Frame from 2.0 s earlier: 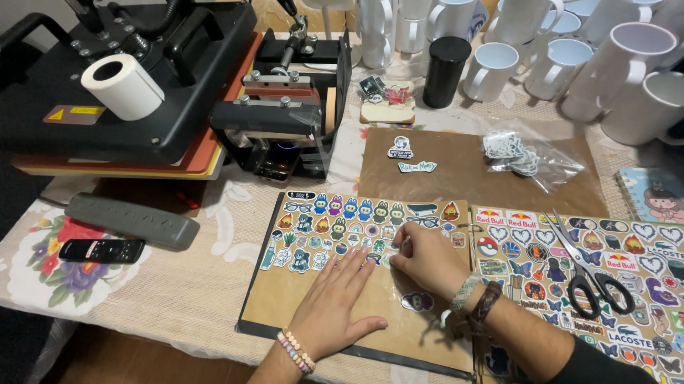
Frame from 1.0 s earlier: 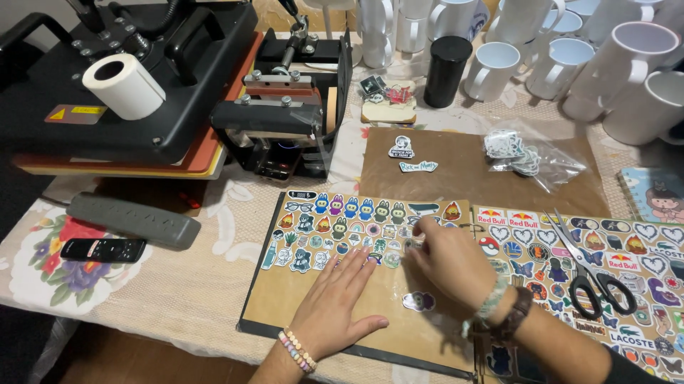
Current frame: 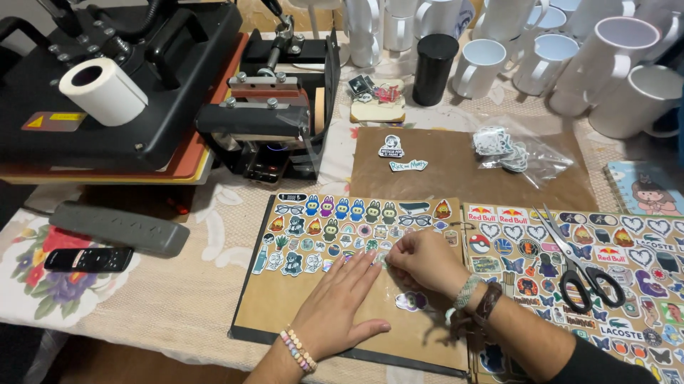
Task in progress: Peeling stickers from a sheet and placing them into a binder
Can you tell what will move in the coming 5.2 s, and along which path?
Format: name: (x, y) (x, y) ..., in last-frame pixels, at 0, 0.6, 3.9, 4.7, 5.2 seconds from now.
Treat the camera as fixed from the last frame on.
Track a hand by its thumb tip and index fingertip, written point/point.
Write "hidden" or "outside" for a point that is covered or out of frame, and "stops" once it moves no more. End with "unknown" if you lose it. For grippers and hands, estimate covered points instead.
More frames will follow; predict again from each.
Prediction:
left hand: (391, 327)/(381, 264) (391, 327)/(379, 263) (406, 318)/(397, 272) (440, 306)/(428, 308) (414, 289)/(417, 287)
right hand: (390, 255)/(397, 269) (394, 252)/(400, 262) outside (467, 297)/(468, 283) (448, 293)/(455, 266)

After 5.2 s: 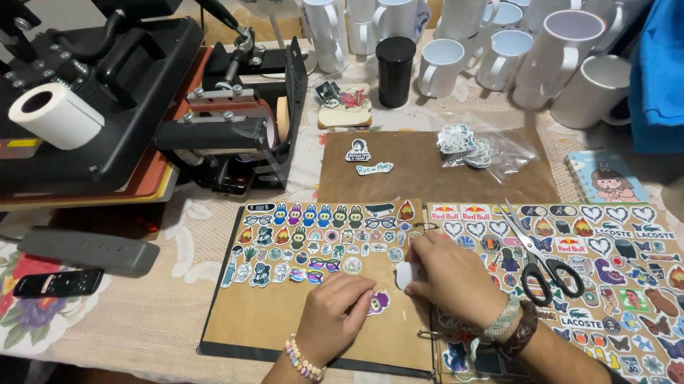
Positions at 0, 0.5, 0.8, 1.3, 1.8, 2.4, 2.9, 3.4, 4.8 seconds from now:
gray cartoon sticker with white backing: (405, 275) (416, 292) (427, 295) (452, 253) stops
left hand: (371, 290)/(374, 287) (344, 276)/(349, 265) (343, 277)/(348, 269) (364, 286)/(370, 284) (366, 278)/(368, 279) (366, 280)/(367, 283) (365, 278)/(367, 280) (266, 193)/(253, 178) (269, 183)/(268, 184)
right hand: (412, 291)/(416, 264) (441, 304)/(431, 297) (453, 311)/(442, 300) (542, 265)/(544, 238) (564, 287)/(574, 263) (536, 281)/(538, 249) (543, 276)/(546, 236) (537, 267)/(543, 237) (540, 277)/(547, 248)

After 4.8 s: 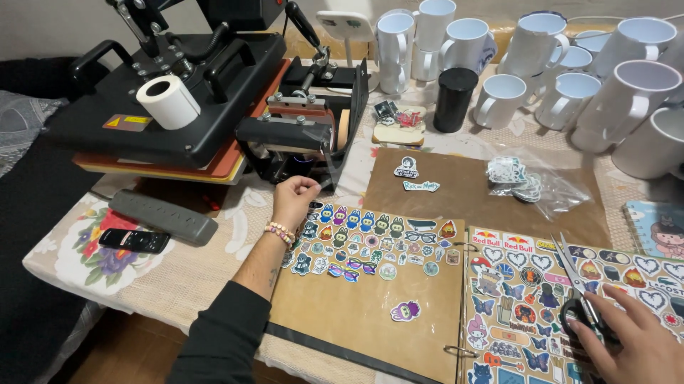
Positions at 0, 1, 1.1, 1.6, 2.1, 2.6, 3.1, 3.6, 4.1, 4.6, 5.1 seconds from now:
piece of clear tape: (329, 179) (463, 352) (462, 352) (461, 356) (470, 366) (477, 376) (478, 369) (476, 358) (476, 354) (481, 354) (491, 357)
left hand: (319, 187)/(318, 187) (432, 351)/(440, 344) (433, 354)/(440, 352) (434, 357)/(442, 352) (434, 373)/(431, 373) (454, 366)/(471, 375) (456, 361)/(467, 363) (459, 350)/(456, 303) (456, 352)/(451, 320) (456, 355)/(452, 342) (436, 325)/(444, 322)
right hand: (577, 324)/(588, 295) (473, 361)/(495, 343) (480, 352)/(492, 341) (484, 364)/(480, 356) outside (492, 379)/(492, 383) (496, 375)/(492, 375) (484, 369)/(502, 362) (505, 370)/(498, 359) outside/(498, 363) outside/(505, 362)

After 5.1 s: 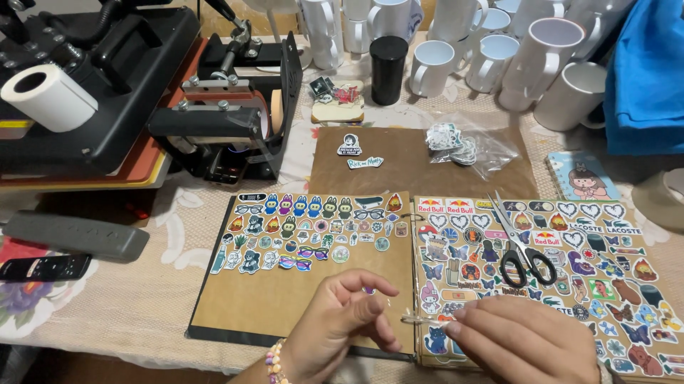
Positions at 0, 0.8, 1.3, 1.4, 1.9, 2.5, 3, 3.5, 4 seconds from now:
piece of clear tape: (434, 322) (427, 323) (423, 318) (425, 318) (428, 320) (427, 323) (422, 315) (422, 300) (417, 304)
left hand: (382, 300)/(393, 294) (419, 332)/(413, 321) (413, 322)/(417, 308) (413, 326)/(413, 312) (425, 335)/(423, 314) (426, 330)/(423, 314) (422, 315)/(417, 308) (426, 324)/(419, 279) (418, 306)/(414, 299)
right hand: (461, 343)/(447, 324) (440, 332)/(443, 322) (441, 332)/(438, 327) (442, 329)/(440, 327) (434, 330)/(438, 322) (435, 333)/(430, 323) (423, 330)/(425, 310) (431, 317)/(430, 307) (468, 304)/(492, 232)

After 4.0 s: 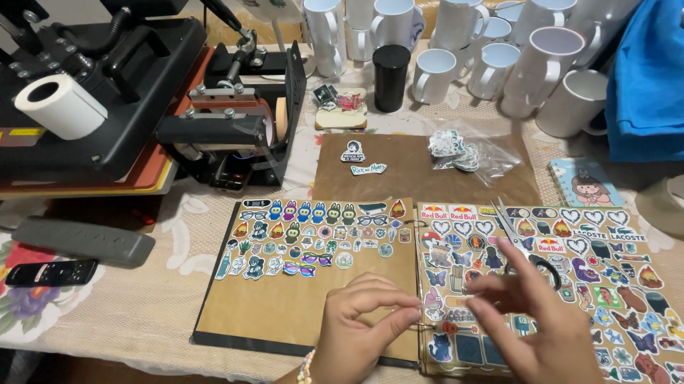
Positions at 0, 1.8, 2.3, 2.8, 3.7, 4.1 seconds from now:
black-handled scissors: (517, 250) (438, 332) (446, 336) (438, 323) (525, 268) (525, 268)
piece of clear tape: (421, 309) (424, 305) (425, 301) (409, 278) hidden hidden
left hand: (422, 311)/(418, 304) (417, 310)/(419, 302) (413, 305)/(418, 300) (400, 291)/(399, 273) (293, 292)/(275, 265) (296, 301)/(278, 272)
right hand: (472, 310)/(496, 237) (443, 359)/(448, 372) (447, 360)/(443, 367) (459, 351)/(445, 315) (433, 307)/(426, 289) (367, 310)/(373, 290)

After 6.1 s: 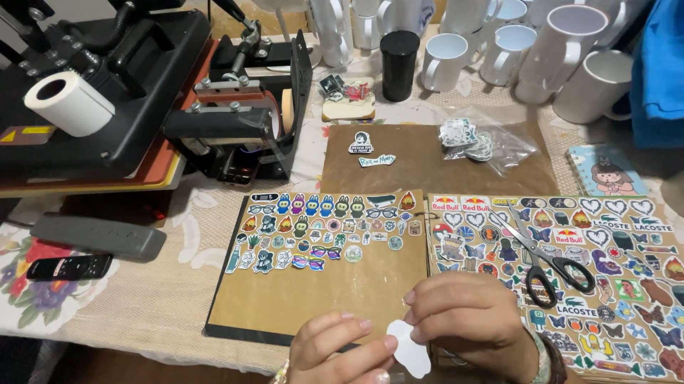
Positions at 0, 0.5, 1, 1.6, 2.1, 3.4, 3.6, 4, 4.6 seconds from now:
purple bunny character sticker: (408, 348) (403, 353) (402, 364) (379, 325) (375, 312) (370, 262) stops
left hand: (386, 359)/(386, 366) (386, 375)/(398, 369) (387, 367)/(385, 349) (375, 333)/(340, 287) (367, 336)/(329, 290) (381, 314)/(355, 262) (385, 316)/(356, 262) (384, 315)/(356, 262) (398, 318)/(367, 254)
right hand: (433, 342)/(417, 338) (423, 346)/(416, 340) (417, 351)/(407, 348) (389, 321)/(394, 325) (387, 301)/(394, 312) (376, 245)/(386, 257) (377, 247)/(387, 254) (369, 258)/(386, 249) (453, 244)/(458, 225)

